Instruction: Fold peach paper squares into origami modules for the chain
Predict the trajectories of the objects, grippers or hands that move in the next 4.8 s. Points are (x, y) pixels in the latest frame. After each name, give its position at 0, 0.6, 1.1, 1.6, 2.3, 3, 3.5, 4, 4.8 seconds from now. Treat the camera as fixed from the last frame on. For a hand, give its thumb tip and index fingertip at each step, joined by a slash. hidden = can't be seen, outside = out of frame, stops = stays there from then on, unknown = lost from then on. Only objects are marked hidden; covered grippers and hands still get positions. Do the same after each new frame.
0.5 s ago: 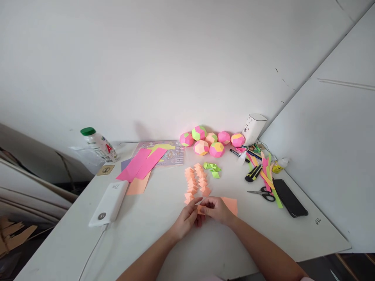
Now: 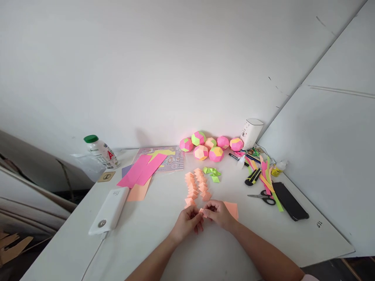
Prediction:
folded peach paper piece: (203, 212) (204, 210) (205, 213) (204, 213) (204, 217) (204, 223) (205, 218) stops
left hand: (205, 210)/(200, 218) (202, 209)/(198, 218) (202, 213)/(197, 222) (200, 212)/(196, 223) (203, 216)/(199, 226) (203, 220)/(199, 233) (201, 212)/(204, 225) (200, 214)/(205, 215) (203, 220)/(207, 211)
right hand: (203, 210)/(205, 214) (202, 212)/(204, 213) (202, 218)/(210, 220) (205, 218)/(214, 223) (206, 219)/(212, 224) (206, 220)/(209, 229) (208, 217)/(209, 224) (207, 222)/(205, 230) (209, 221)/(207, 229)

